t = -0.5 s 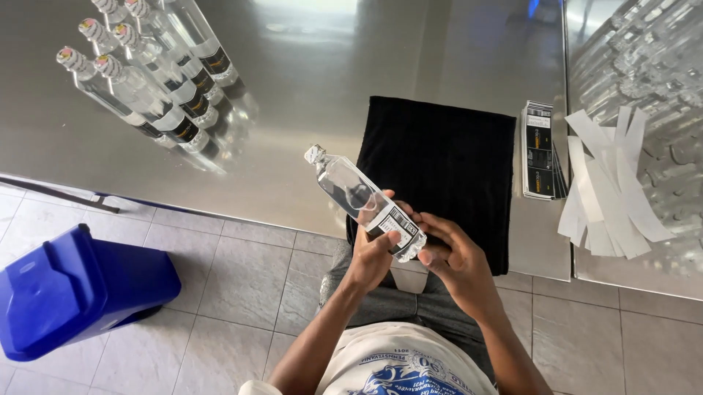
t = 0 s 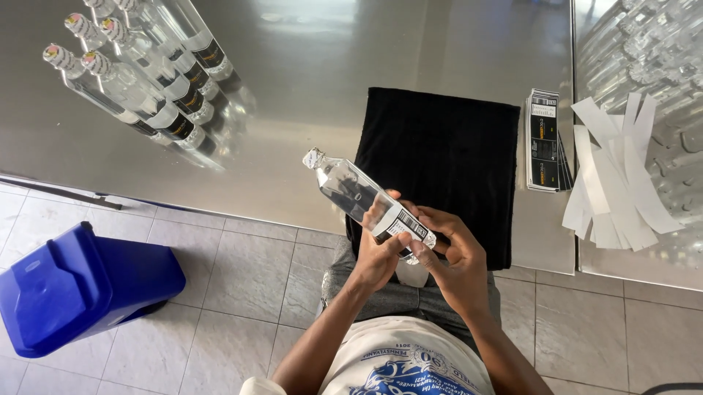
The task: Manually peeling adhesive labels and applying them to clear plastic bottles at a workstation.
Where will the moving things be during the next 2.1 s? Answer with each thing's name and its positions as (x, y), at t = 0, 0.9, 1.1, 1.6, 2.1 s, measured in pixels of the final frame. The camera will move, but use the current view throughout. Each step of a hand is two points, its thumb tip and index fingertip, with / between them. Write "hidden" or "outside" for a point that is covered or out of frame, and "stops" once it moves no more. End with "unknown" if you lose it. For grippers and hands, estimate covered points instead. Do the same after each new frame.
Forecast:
clear plastic bottle with black label: (368, 204) (377, 208) (380, 210) (370, 201) (193, 175)
left hand: (411, 238)/(400, 195) (417, 248)/(405, 200) (419, 251)/(408, 204) (402, 245)/(395, 191) (227, 177)/(203, 163)
right hand: (411, 243)/(419, 216) (414, 255)/(418, 226) (417, 256)/(420, 223) (418, 251)/(441, 185) (485, 227)/(501, 208)

